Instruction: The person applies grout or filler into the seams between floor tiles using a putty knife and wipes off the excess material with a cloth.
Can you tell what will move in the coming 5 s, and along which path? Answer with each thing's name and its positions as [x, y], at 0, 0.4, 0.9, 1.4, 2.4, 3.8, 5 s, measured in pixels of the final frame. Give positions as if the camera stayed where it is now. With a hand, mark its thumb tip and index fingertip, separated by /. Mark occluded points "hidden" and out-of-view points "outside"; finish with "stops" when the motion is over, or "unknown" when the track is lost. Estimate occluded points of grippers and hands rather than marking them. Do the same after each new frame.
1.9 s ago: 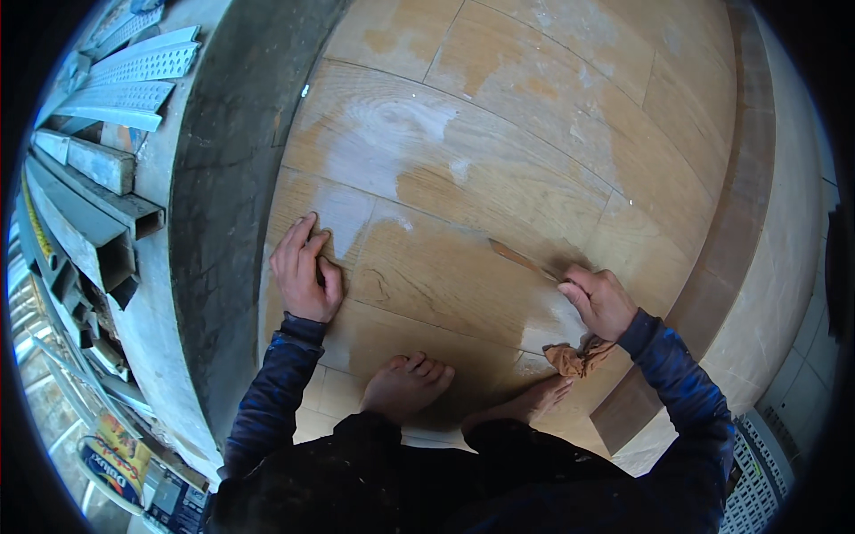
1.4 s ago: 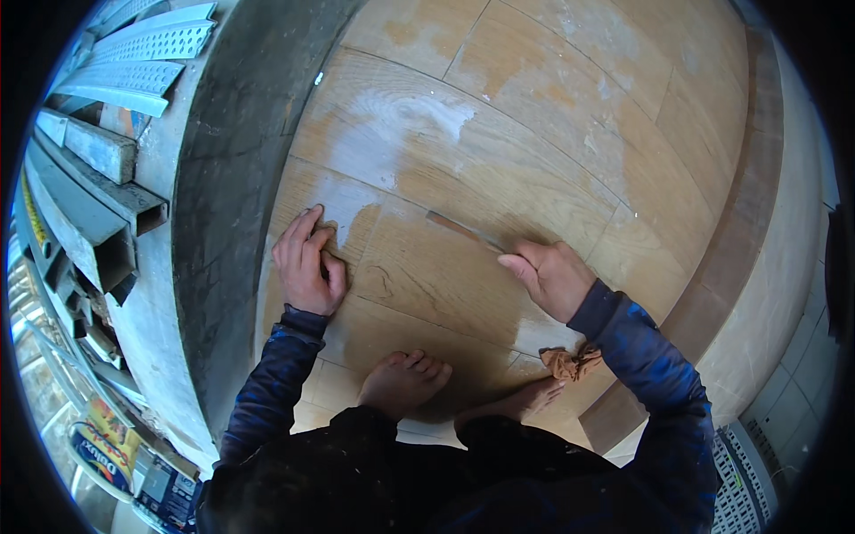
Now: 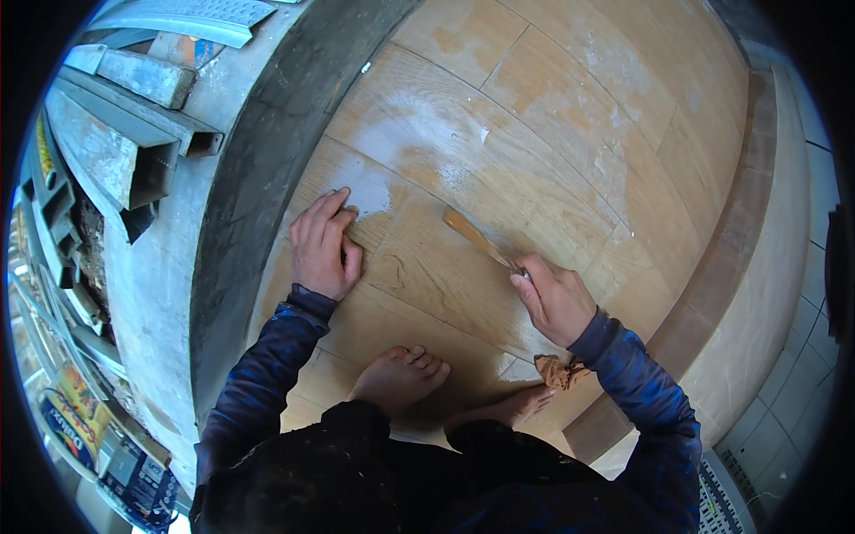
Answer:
rusty putty knife: [490, 248] [448, 224] [510, 259] [446, 231] [479, 370] [399, 382] [431, 327]
orange cloth: [561, 371] [561, 371] [561, 371] [561, 371] [552, 285] [443, 224] [607, 308]
left hand: [342, 239]/[350, 213] [384, 227]/[384, 192] [463, 245]/[484, 236] [392, 224]/[414, 209] [430, 349]/[449, 340] [323, 349]/[324, 344] [370, 326]/[389, 308]
right hand: [513, 282]/[520, 271] [471, 257]/[489, 253] [524, 293]/[540, 292] [464, 267]/[485, 265] [531, 322]/[570, 287] [421, 269]/[420, 222] [455, 382]/[460, 322]

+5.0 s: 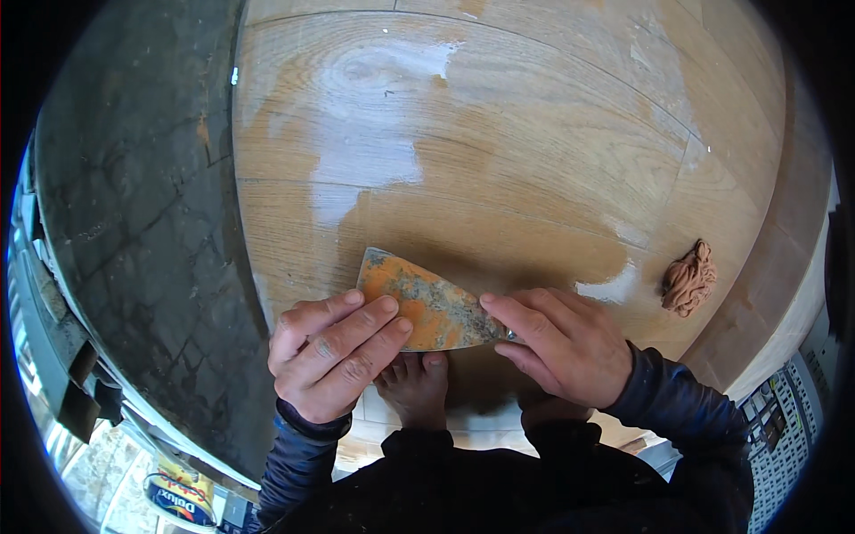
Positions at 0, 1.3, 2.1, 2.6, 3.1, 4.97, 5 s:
rusty putty knife: [461, 315] [383, 246] [328, 239] [334, 225] [357, 233] [342, 212] [335, 211]
left hand: [388, 338]/[398, 318] [301, 260]/[304, 231] [313, 330]/[326, 322] [337, 326]/[335, 323] [331, 323]/[331, 326] [327, 311]/[319, 305] [327, 311]/[319, 304]
right hand: [509, 359]/[495, 298] [432, 279]/[398, 231] [395, 273]/[363, 220] [395, 264]/[363, 214] [412, 263]/[379, 213] [450, 239]/[421, 198] [435, 241]/[409, 201]

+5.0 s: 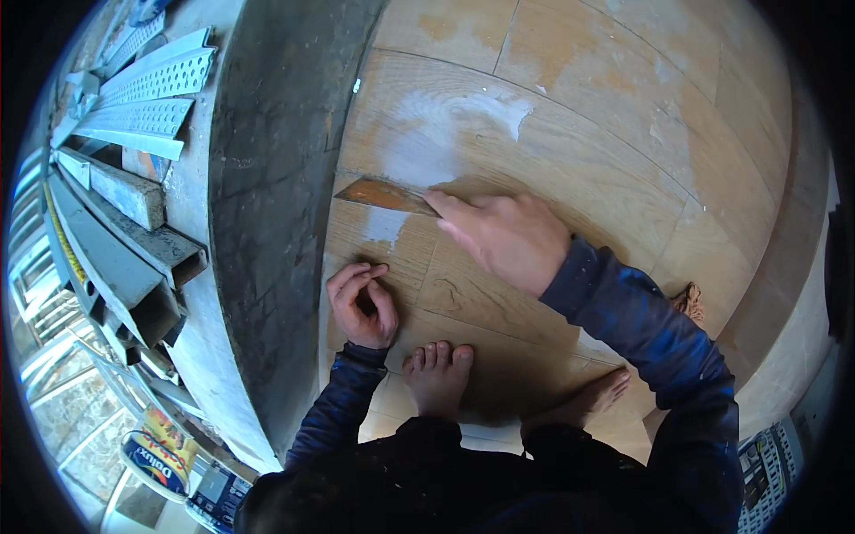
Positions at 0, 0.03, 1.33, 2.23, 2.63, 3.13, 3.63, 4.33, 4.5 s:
rusty putty knife: [403, 200] [398, 198] [641, 232] [708, 270] [602, 119] [525, 81] [525, 78] [484, 65] [442, 50]
orange cloth: [688, 303] [688, 303] [555, 217] [353, 312] [369, 241] [385, 162] stops
left hand: [367, 284]/[365, 276] [367, 284]/[365, 275] [583, 304]/[605, 270] [388, 326]/[360, 317] [414, 265]/[390, 229] [425, 186]/[410, 154] stops
right hand: [487, 235]/[468, 200] [476, 235]/[459, 200] [594, 270]/[609, 272] [667, 287]/[680, 286] [632, 174]/[628, 156] [567, 114]/[570, 103] [578, 108]/[586, 98] [543, 98]/[545, 88] [488, 71]/[493, 57]

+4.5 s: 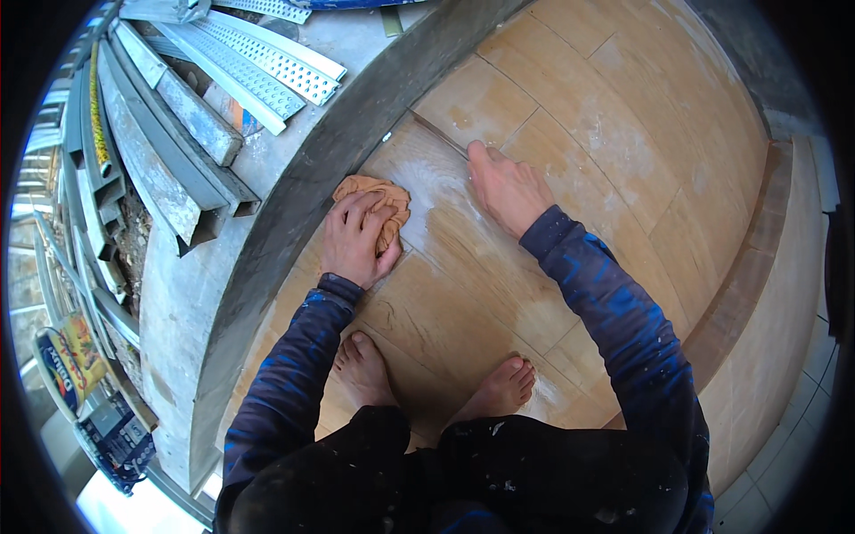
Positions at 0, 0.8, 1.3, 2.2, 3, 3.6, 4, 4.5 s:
rusty putty knife: [450, 142] [447, 152] [450, 141] [449, 139] [448, 147] [569, 287] [599, 312] [555, 112]
orange cloth: [374, 206] [370, 209] [374, 202] hidden [368, 209] [489, 104] [532, 283] [495, 107]
right hand: [474, 169]/[482, 161] [478, 185]/[483, 177] [483, 181]/[487, 174] [474, 171]/[478, 163] [480, 182]/[485, 176] [561, 308]/[569, 308] [583, 329]/[584, 333] [572, 147]/[579, 147]

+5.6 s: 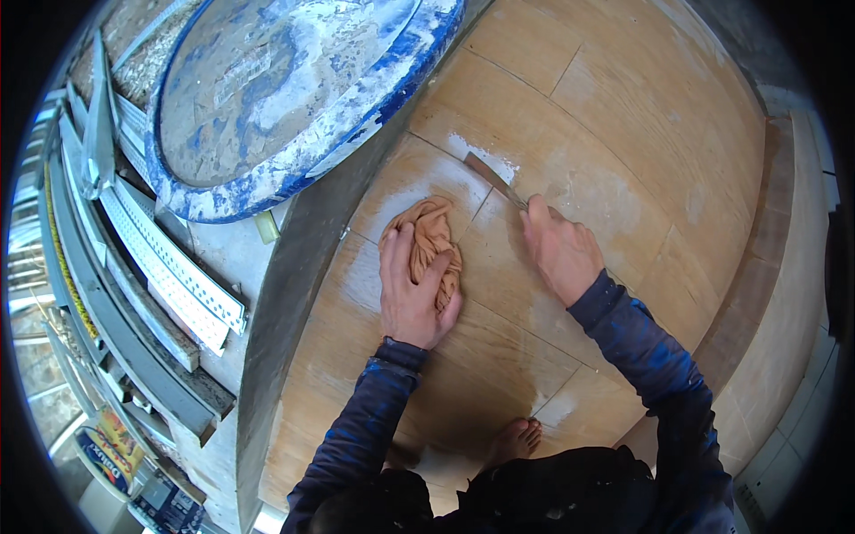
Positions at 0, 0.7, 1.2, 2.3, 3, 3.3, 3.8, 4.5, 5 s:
rusty putty knife: [504, 188] [693, 354] [618, 414] [625, 362] [629, 364] [623, 363] [603, 353] [599, 352] [612, 353]
orange cloth: [429, 248] [587, 365] [522, 212] [502, 248] stops
left hand: [452, 290]/[452, 260] [590, 394]/[597, 387] [510, 219]/[529, 190] [610, 382]/[599, 367] [626, 367]/[615, 348] [620, 366]/[611, 348] [604, 361]/[593, 345] [595, 356]/[592, 342] [604, 355]/[608, 346]
right hand: [527, 223]/[538, 217] [678, 364]/[667, 359] [597, 427]/[597, 421] [592, 399]/[615, 385] [529, 457]/[541, 451] [528, 460]/[540, 453] [523, 462]/[534, 455] [530, 461]/[541, 455] [531, 460]/[543, 454]

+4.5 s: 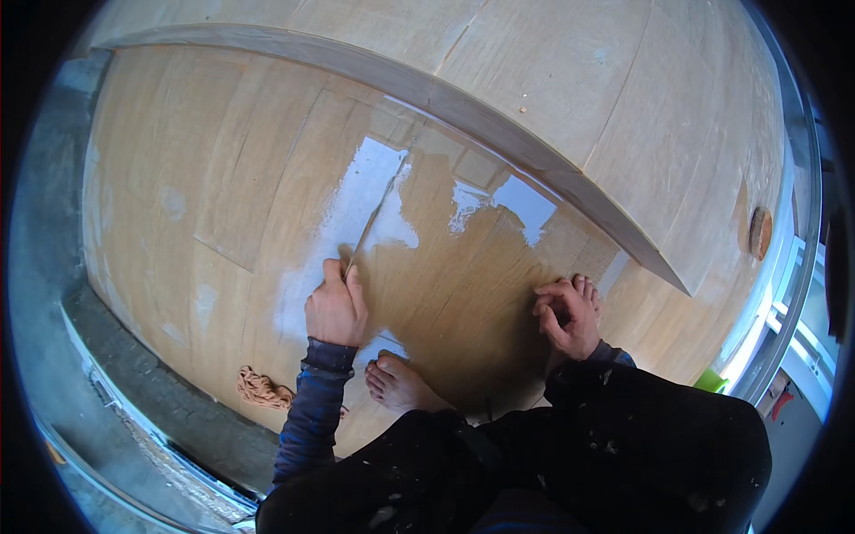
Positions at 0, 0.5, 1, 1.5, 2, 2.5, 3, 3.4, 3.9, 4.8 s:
rusty putty knife: [359, 246] [360, 223] [372, 210] [358, 238] [369, 210] [345, 262] [324, 333] [321, 346] [324, 356] [412, 347]
left hand: [355, 264]/[343, 265] [356, 244]/[342, 244] [361, 236]/[346, 237] [354, 251]/[340, 256] [362, 233]/[344, 238] [340, 285]/[324, 295] [324, 339]/[311, 347] [322, 353]/[311, 361] [322, 356]/[312, 364] [431, 359]/[425, 358]
right hand: [547, 307]/[542, 288] [543, 307]/[538, 289] [541, 308]/[536, 287] [543, 302]/[539, 286] [539, 308]/[534, 290] [546, 300]/[540, 284] [544, 293]/[540, 276] [544, 292]/[539, 277] [539, 291]/[533, 275] [447, 371]/[446, 367]

